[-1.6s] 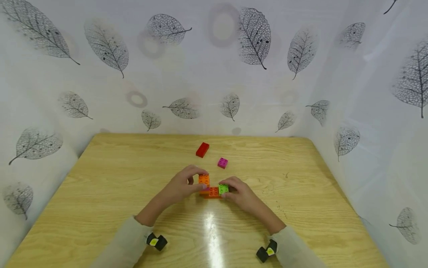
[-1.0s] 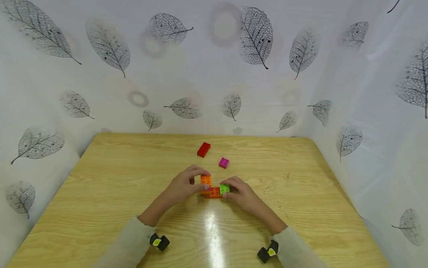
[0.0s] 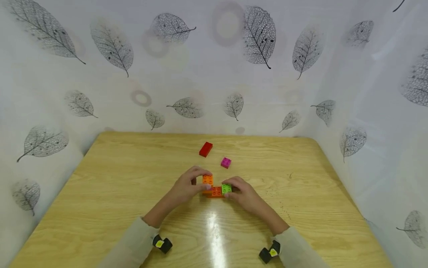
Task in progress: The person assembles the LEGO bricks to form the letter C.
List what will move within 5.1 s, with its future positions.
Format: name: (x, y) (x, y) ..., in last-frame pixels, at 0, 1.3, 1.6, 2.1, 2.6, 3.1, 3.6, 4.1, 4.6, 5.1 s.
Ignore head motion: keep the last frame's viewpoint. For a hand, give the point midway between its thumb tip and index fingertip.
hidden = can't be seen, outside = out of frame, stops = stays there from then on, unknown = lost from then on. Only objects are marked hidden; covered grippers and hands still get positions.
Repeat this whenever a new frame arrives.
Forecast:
right hand: (223, 189) (211, 180) (210, 181) (211, 181) (211, 180) (219, 164) (216, 150) (209, 144) (206, 146) (207, 148)

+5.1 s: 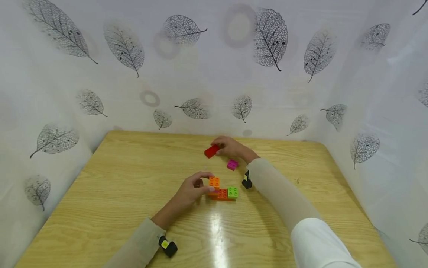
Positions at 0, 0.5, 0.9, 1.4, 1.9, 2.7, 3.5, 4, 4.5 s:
red rectangular LEGO brick: (212, 151) (214, 152) (216, 153) (221, 153) (226, 160) (231, 177) (225, 181) stops
right hand: (213, 149) (215, 150) (218, 150) (223, 153) (227, 161) (233, 178) (227, 184) stops

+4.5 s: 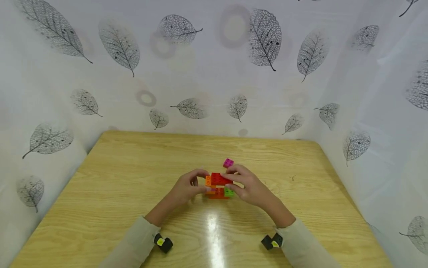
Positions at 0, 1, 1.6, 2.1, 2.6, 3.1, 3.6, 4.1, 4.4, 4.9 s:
left hand: (210, 182) (210, 182) (210, 182) (211, 183) (214, 181) (216, 178) stops
right hand: (223, 182) (218, 183) (219, 183) (221, 180) (221, 181) (224, 176) (233, 165) (230, 161) (226, 163) (228, 165)

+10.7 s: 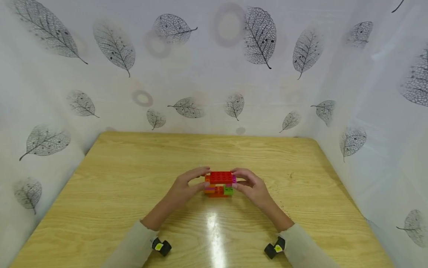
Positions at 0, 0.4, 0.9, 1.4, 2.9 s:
red rectangular LEGO brick: (221, 177) (221, 177) (221, 175) (220, 163) (219, 163)
magenta square LEGO brick: (234, 179) (235, 180) (233, 181) (230, 169) (227, 167)
left hand: (210, 179) (208, 184) (208, 183) (208, 168) (208, 165)
right hand: (233, 181) (233, 183) (233, 182) (230, 170) (228, 166)

